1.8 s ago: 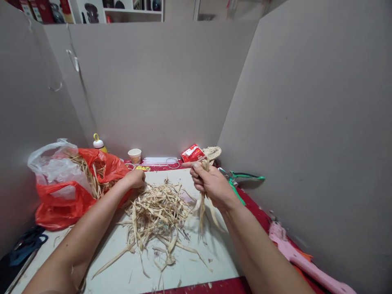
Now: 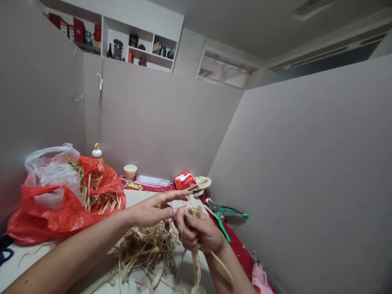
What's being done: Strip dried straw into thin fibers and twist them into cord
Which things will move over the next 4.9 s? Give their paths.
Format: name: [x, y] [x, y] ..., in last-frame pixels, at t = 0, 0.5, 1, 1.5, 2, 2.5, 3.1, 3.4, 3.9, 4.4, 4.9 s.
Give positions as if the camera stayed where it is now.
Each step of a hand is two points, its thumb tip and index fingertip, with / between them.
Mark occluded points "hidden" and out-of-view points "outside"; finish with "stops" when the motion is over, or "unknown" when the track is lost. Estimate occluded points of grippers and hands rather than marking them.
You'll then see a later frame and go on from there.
bundle of dried straw strips: [195, 233] [195, 234] [195, 226] [181, 232] [204, 224] [218, 205] [226, 217] [218, 219] [208, 221] [195, 225] [194, 228]
single straw strip: hidden hidden hidden hidden hidden hidden hidden hidden [156, 191] [168, 199] [178, 208]
left hand: [182, 212]/[192, 196] [177, 212]/[174, 213] [167, 195]/[165, 196] [163, 180]/[162, 182] [177, 225]/[182, 231] [169, 230]/[176, 238] [141, 197]/[141, 194] [139, 208]/[141, 207] [152, 182]/[151, 181] [164, 183]/[161, 182] [176, 196]/[171, 198]
right hand: [188, 215]/[182, 228] [188, 214]/[180, 228] [186, 199]/[184, 210] [171, 199]/[160, 211] [198, 188]/[195, 185] [232, 183]/[223, 190] [236, 180]/[236, 190] [221, 182]/[219, 192] [199, 190]/[198, 199] [178, 198]/[172, 192] [179, 202]/[178, 213]

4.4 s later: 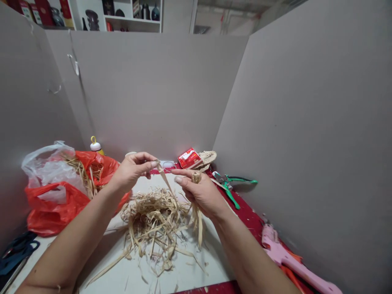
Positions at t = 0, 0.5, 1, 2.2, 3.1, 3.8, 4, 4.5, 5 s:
bundle of dried straw strips: [196, 200] [195, 203] [187, 208] [207, 203] [227, 196] [231, 196] [232, 194] [236, 192] [233, 195]
single straw strip: [165, 180] [176, 187] hidden hidden hidden hidden hidden hidden hidden
single straw strip: hidden hidden hidden hidden hidden hidden [118, 218] [155, 183] [145, 159]
left hand: [159, 164]/[156, 164] [172, 175]/[168, 178] [176, 178]/[165, 190] outside [112, 229]/[116, 229] unknown
right hand: [175, 177]/[170, 173] [176, 181]/[177, 192] [172, 181]/[179, 194] [193, 168]/[207, 179] [221, 159]/[239, 175] [227, 158]/[245, 174] [230, 155]/[245, 174] [239, 150]/[244, 171] [232, 155]/[234, 171]

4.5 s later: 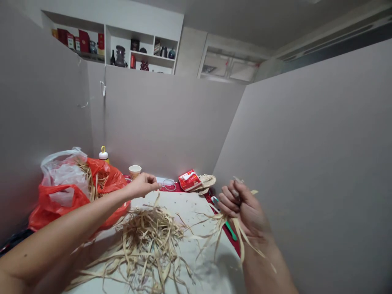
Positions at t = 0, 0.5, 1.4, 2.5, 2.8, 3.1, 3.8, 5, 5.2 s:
bundle of dried straw strips: [230, 216] [226, 219] [184, 221] [255, 217] [215, 220] [196, 222] [181, 221] [216, 206] [245, 201]
single straw strip: [157, 198] [150, 173] hidden hidden hidden hidden hidden hidden hidden
single straw strip: hidden hidden hidden hidden [145, 195] [158, 196] [173, 191] hidden hidden
left hand: [164, 188]/[155, 191] [161, 177]/[160, 183] [167, 185]/[178, 191] [157, 207]/[158, 209] [162, 180]/[160, 178] [172, 180]/[169, 178] [177, 186]/[173, 183] [205, 211]/[195, 222] [186, 214]/[180, 222]
right hand: [234, 178]/[239, 198] [227, 182]/[229, 197] [184, 190]/[177, 191] [281, 177]/[280, 197] [214, 183]/[211, 196] [178, 196]/[176, 190] [170, 210]/[164, 206] [237, 165]/[237, 187] [293, 164]/[281, 190]

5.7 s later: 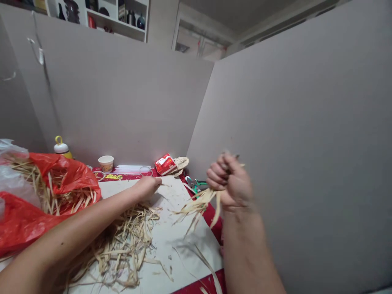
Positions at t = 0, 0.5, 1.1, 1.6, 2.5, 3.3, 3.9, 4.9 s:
bundle of dried straw strips: [209, 194] [173, 200] [219, 195] [199, 207] [173, 185] [213, 191] [209, 199] [174, 191]
left hand: [157, 187]/[157, 190] [158, 192]/[165, 191] [203, 256]/[210, 255] [150, 181]/[146, 187] [151, 198]/[151, 207] [136, 195]/[139, 193] [128, 189]/[135, 179] [141, 201]/[139, 202]
right hand: [219, 151]/[223, 170] [169, 165]/[166, 175] [247, 148]/[243, 171] [198, 163]/[194, 177] [182, 164]/[175, 167] [236, 156]/[244, 178] [215, 159]/[225, 176] [184, 163]/[188, 172]

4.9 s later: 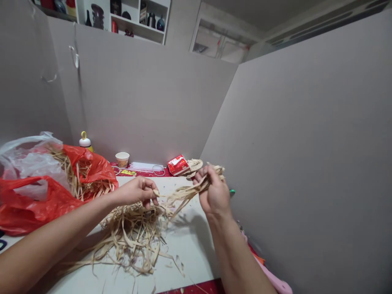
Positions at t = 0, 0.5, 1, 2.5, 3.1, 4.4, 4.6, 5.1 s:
bundle of dried straw strips: [193, 189] [201, 202] [179, 202] [182, 214] [179, 208] [203, 201] [196, 206] [178, 205]
pile of loose dried straw: [134, 230] [134, 230] [134, 230] [134, 230] [134, 230] [134, 217] [136, 215] [132, 227]
left hand: [159, 195]/[157, 196] [155, 179]/[158, 171] [168, 195]/[169, 171] [163, 188]/[167, 187] [164, 182]/[164, 181] [152, 171]/[154, 176] [158, 174]/[163, 177] [164, 184]/[172, 176]
right hand: [206, 164]/[207, 173] [198, 169]/[201, 173] [177, 173]/[178, 181] [170, 182]/[167, 191] [169, 184]/[172, 193] [201, 169]/[209, 181] [189, 174]/[193, 182] [176, 175]/[179, 177]

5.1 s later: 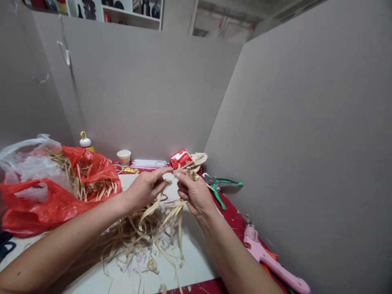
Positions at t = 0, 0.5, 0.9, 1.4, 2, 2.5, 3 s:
bundle of dried straw strips: [181, 203] [209, 178] [193, 188] [176, 203] [196, 183] [195, 198] [198, 197]
left hand: [165, 181]/[173, 172] [156, 169]/[160, 168] [154, 169]/[161, 165] [163, 184]/[171, 180] [170, 195]/[176, 193] [190, 203]/[191, 185] [191, 201]/[184, 202]
right hand: [177, 171]/[180, 173] [222, 155]/[223, 156] [193, 164]/[191, 166] [178, 167]/[173, 174] [209, 158]/[204, 170] [205, 164]/[205, 180] [217, 155]/[210, 173]

